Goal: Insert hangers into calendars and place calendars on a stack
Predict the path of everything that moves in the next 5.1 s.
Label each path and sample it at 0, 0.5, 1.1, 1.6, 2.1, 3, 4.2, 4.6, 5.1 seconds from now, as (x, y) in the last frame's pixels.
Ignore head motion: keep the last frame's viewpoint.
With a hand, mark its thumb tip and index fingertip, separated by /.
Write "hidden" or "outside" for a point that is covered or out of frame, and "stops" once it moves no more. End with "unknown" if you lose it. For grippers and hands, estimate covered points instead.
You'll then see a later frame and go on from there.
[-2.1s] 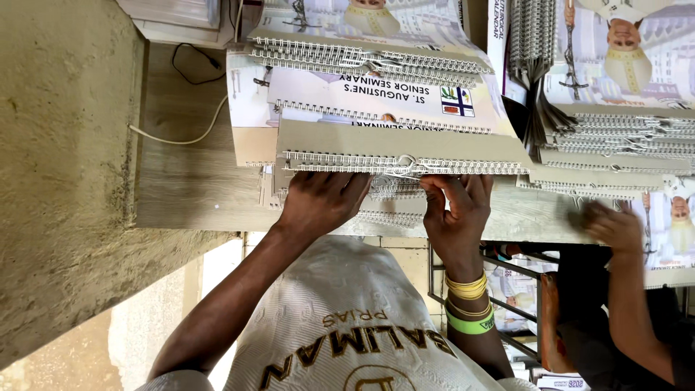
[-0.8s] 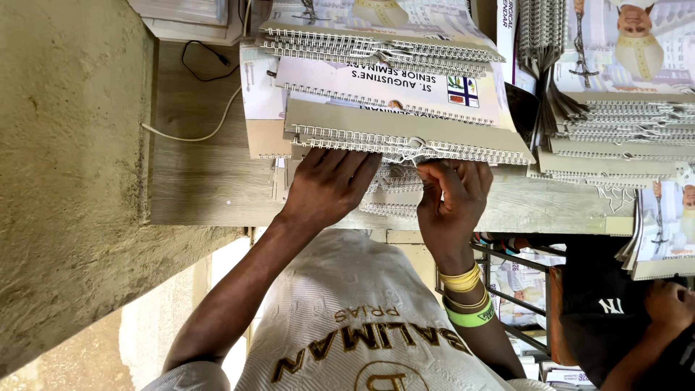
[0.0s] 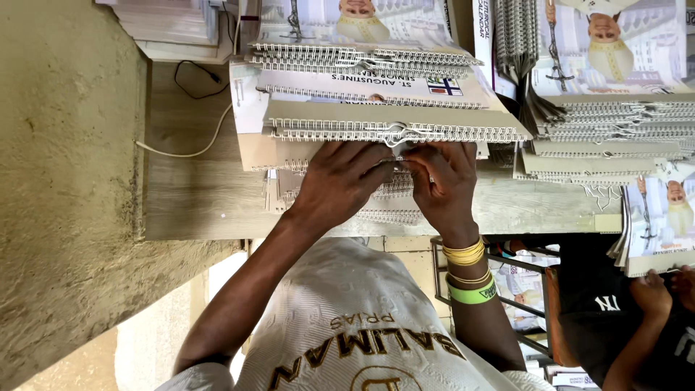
bunch of spiral-bound calendars: (396, 123) (401, 107) (403, 98) (399, 99) (397, 101) (392, 101) (399, 89) (402, 90) (396, 116)
white wire hanger: (399, 159) (409, 147) (409, 140) (411, 139) hidden hidden hidden hidden hidden
spiral-bound calendar: (391, 152) (389, 139) (388, 128) (386, 127) (387, 131) hidden hidden hidden hidden
white wire hanger: hidden hidden hidden hidden hidden hidden (384, 126) (384, 127) (372, 154)
left hand: (390, 162)/(391, 166) (395, 146)/(392, 145) (393, 134)/(391, 133) (395, 131)/(395, 133) (418, 141)/(417, 137) (368, 136)/(400, 131) (272, 169)/(317, 127) (317, 145)/(324, 142) (320, 151)/(326, 161)
right hand: (405, 156)/(406, 158) (415, 143)/(416, 142) (414, 135)/(416, 137) (413, 136)/(415, 136) (420, 135)/(418, 143) (464, 151)/(466, 152) (401, 122)/(398, 125) (404, 123)/(403, 125) (392, 152)/(387, 156)

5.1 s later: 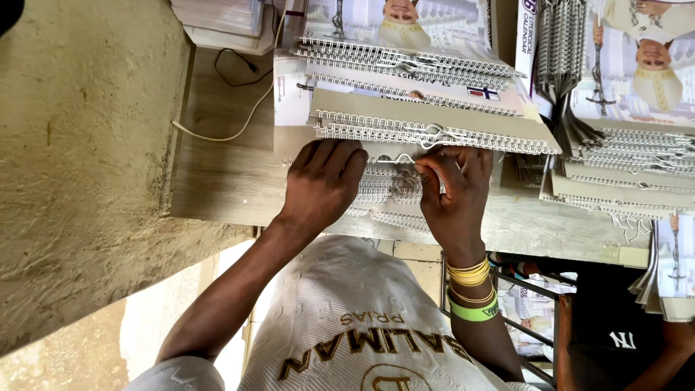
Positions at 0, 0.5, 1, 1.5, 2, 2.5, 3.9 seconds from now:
bunch of spiral-bound calendars: (432, 124) (426, 129) (434, 120) (441, 105) (438, 106) (437, 109) (430, 109)
white wire hanger: (403, 159) (377, 158) (380, 156) (402, 152) (402, 151) (404, 151) (401, 143)
spiral-bound calendar: (380, 148) (365, 150) (376, 140) (384, 134) (380, 133) (376, 130) (369, 130)
left hand: (353, 150)/(357, 161) (342, 142)/(346, 150) (350, 141)/(360, 147) (389, 142)/(388, 150) (383, 140)/(383, 156) (381, 137)/(380, 154) (393, 144)/(384, 153)
right hand: (423, 159)/(418, 162) (394, 160)/(384, 166) (395, 162)/(400, 157) (407, 146)/(404, 147) (408, 147)/(405, 150) (406, 147)/(406, 151) (412, 135)/(407, 149)

